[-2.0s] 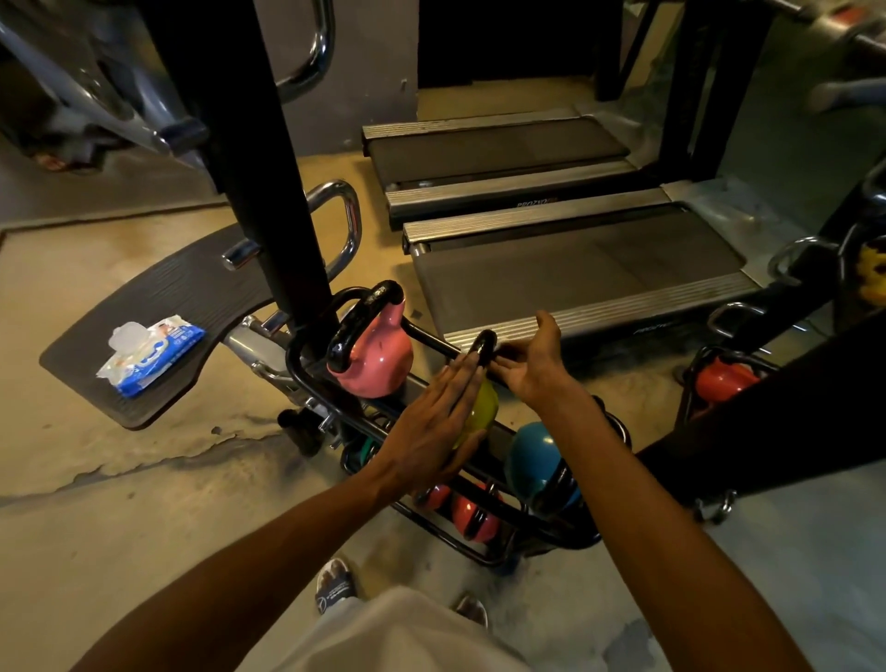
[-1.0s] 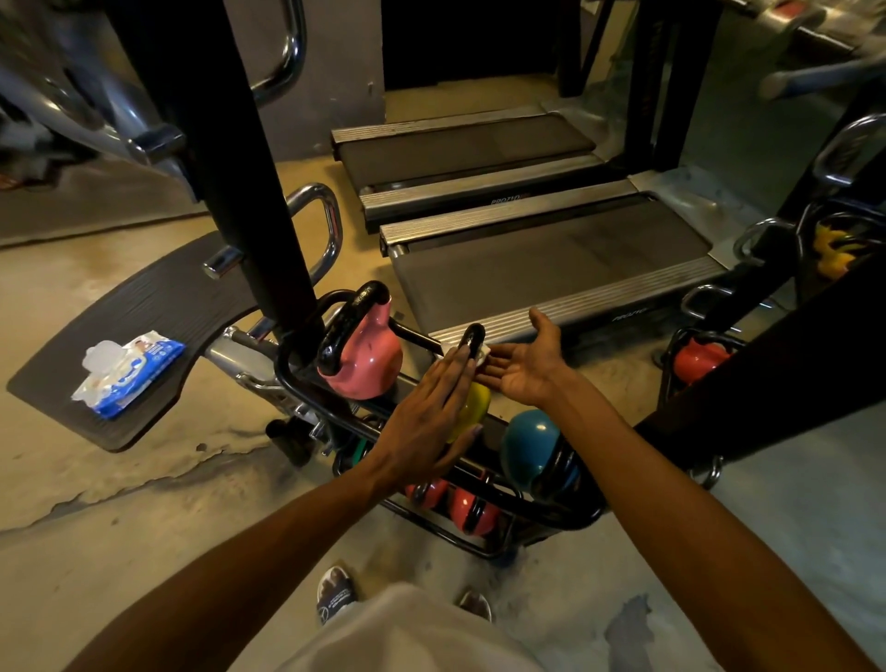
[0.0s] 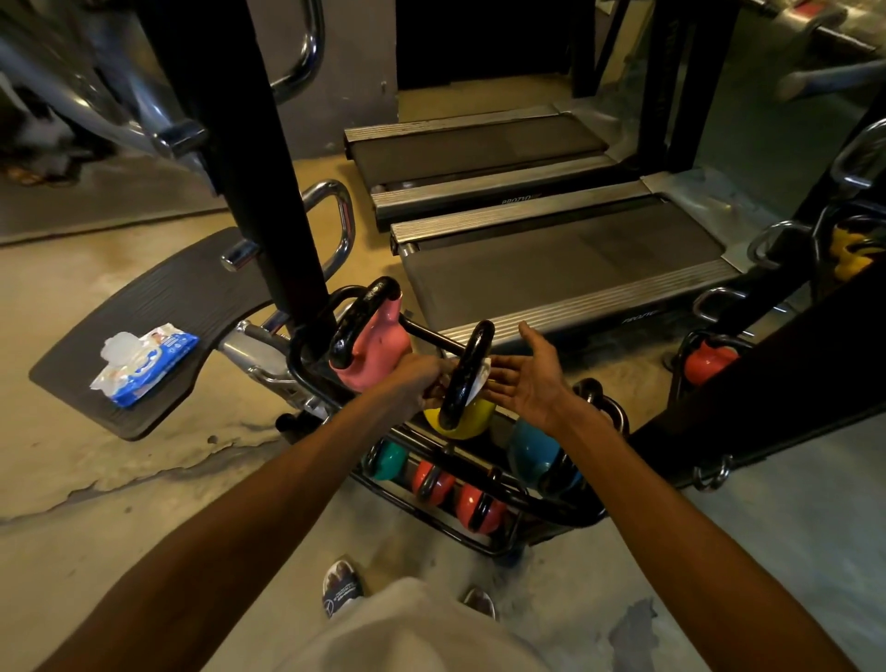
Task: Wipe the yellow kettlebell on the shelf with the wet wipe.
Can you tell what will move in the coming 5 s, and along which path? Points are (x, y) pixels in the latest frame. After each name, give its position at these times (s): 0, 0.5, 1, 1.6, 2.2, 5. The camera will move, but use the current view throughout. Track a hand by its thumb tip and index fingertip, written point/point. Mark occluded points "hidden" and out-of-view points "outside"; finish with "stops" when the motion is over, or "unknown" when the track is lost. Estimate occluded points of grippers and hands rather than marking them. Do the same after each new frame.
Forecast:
white wet wipe: (478, 381) (462, 351) (481, 358) (481, 359) (476, 365) (452, 405)
left hand: (458, 371)/(460, 374) (462, 356)/(466, 353) (469, 380)/(463, 322) (511, 412)/(474, 352) (514, 414)/(464, 355) (468, 358)/(482, 323)
right hand: (514, 328)/(481, 364) (501, 310)/(487, 321) (500, 301)/(479, 323) (503, 303)/(479, 325) (498, 308)/(478, 333) (450, 471)/(448, 410)

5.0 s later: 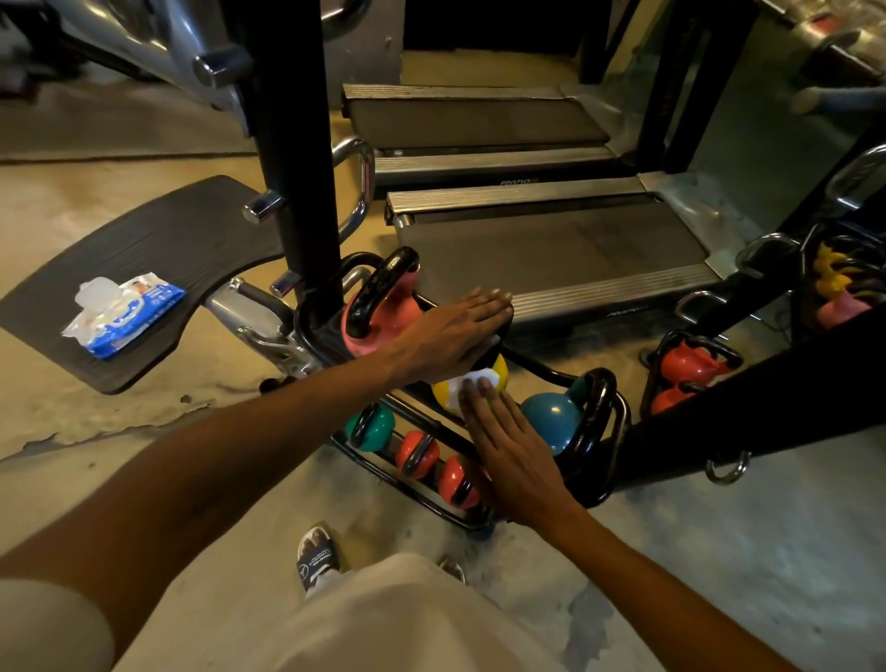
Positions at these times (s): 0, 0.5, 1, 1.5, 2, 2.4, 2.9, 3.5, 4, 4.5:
white wet wipe: (472, 384) (482, 384) (487, 385) (487, 384) (490, 384) (494, 381) (484, 374) (464, 371) (463, 374) (464, 361)
left hand: (493, 338)/(508, 304) (439, 334)/(443, 291) (443, 377)/(494, 324) (510, 336)/(522, 309) (513, 330)/(525, 308) (513, 333)/(523, 312) (512, 333)/(512, 326) (517, 330)/(501, 333) (512, 333)/(506, 330) (470, 329)/(481, 309)
right hand: (465, 449)/(469, 388) (436, 405)/(483, 362) (464, 417)/(468, 370) (470, 426)/(486, 365) (484, 406)/(475, 373) (474, 396)/(473, 370) (444, 429)/(482, 377) (449, 437)/(455, 375) (455, 444)/(466, 380) (479, 368)/(480, 363)

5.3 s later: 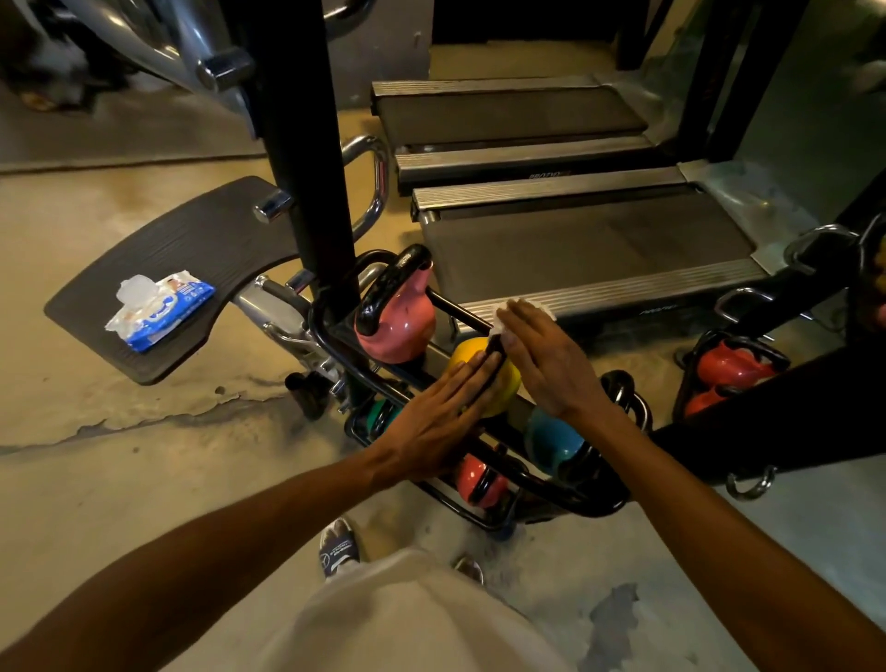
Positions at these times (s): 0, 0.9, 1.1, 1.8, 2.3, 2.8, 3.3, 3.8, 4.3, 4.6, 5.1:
white wet wipe: (515, 319) (513, 301) (534, 311) (531, 325) (506, 310) (472, 345) (512, 301) (530, 323) (523, 351) (525, 372) (513, 404)
left hand: (483, 426)/(496, 370) (487, 431)/(497, 373) (487, 431)/(498, 371) (481, 430)/(497, 373) (477, 433)/(496, 375) (480, 432)/(494, 380) (476, 432)/(492, 376) (488, 433)/(499, 375) (505, 424)/(503, 370) (500, 382)/(500, 362) (481, 383)/(491, 383)
right hand: (507, 334)/(502, 310) (516, 296)/(512, 315) (526, 304)/(519, 316) (525, 318)/(512, 330) (501, 318)/(504, 304) (467, 342)/(489, 366) (489, 293)/(495, 308) (525, 343)/(522, 332) (537, 355)/(535, 348) (545, 356)/(529, 354) (548, 398)/(548, 386)

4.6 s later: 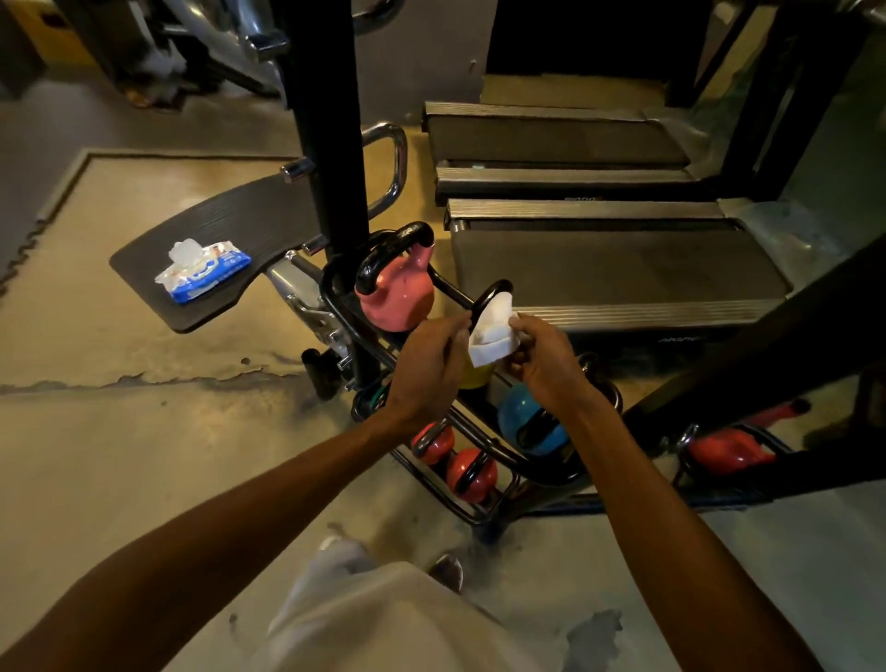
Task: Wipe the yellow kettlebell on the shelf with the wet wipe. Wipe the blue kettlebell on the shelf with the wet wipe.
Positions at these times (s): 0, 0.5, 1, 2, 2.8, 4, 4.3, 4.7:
white wet wipe: (491, 331) (474, 354) (469, 397) (514, 423) (550, 394) (602, 374) (606, 373) (610, 378)
left hand: (462, 330)/(468, 317) (448, 333)/(455, 332) (463, 365)/(466, 372) (502, 394)/(501, 383) (506, 372)/(515, 368) (505, 477)/(542, 421) (505, 489)/(544, 425) (503, 489)/(544, 430)
right hand: (514, 322)/(503, 322) (504, 350)/(509, 344) (509, 402)/(483, 398) (524, 416)/(539, 389) (562, 402)/(553, 378) (556, 380)/(576, 358) (537, 384)/(571, 357) (527, 364)/(582, 356)

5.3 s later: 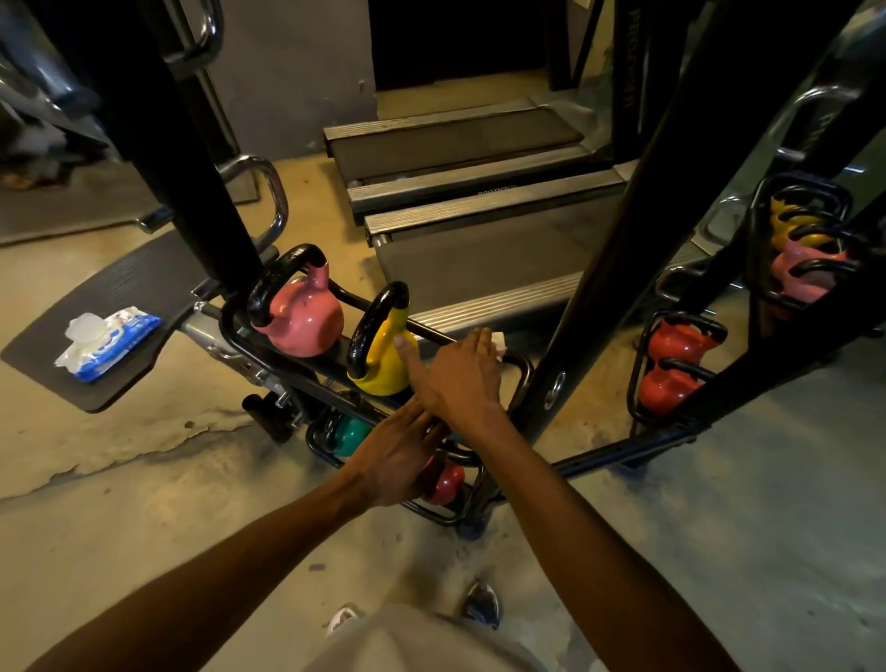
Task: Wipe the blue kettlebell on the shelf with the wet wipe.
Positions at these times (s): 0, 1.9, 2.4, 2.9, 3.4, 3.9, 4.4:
white wet wipe: (496, 344) hidden (494, 354) (467, 349) (469, 364) (471, 380) (473, 398)
left hand: (434, 476)/(454, 415) (441, 474)/(458, 388) unknown
right hand: (402, 342)/(462, 343) (514, 286)/(509, 327) (524, 323)/(503, 348) (525, 319)/(497, 349) (511, 352)/(463, 369) (510, 358)/(467, 370) (498, 384)/(467, 378)

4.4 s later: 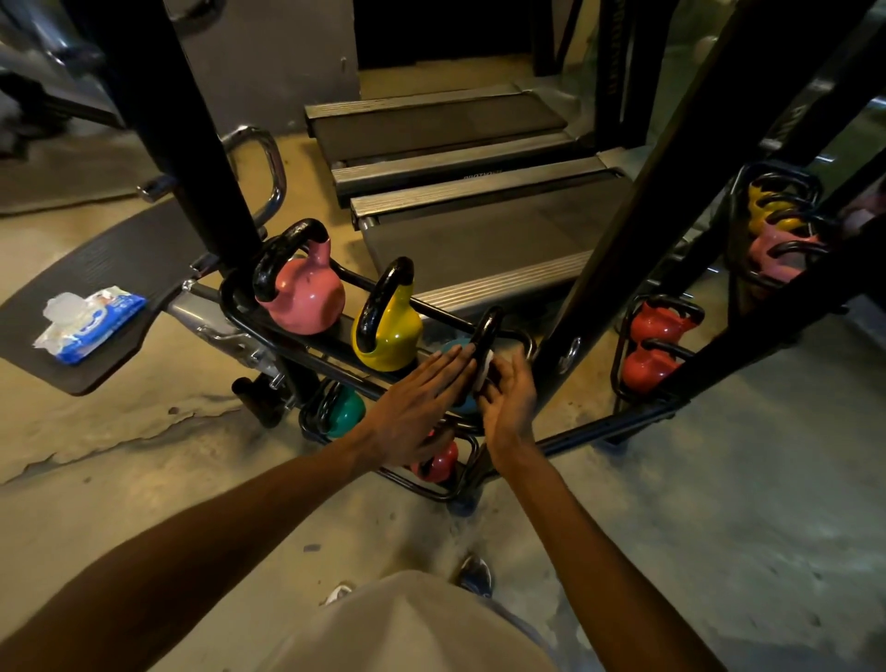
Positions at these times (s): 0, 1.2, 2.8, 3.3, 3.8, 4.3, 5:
white wet wipe: (486, 367) (492, 320) (467, 366) (458, 383) (460, 353) (468, 366) (453, 363)
right hand: (510, 353)/(478, 349) (452, 354)/(465, 325) (450, 416)/(448, 375) (440, 433)/(443, 400) (403, 390)/(462, 353) (498, 374)/(482, 369) (381, 382)/(441, 361)

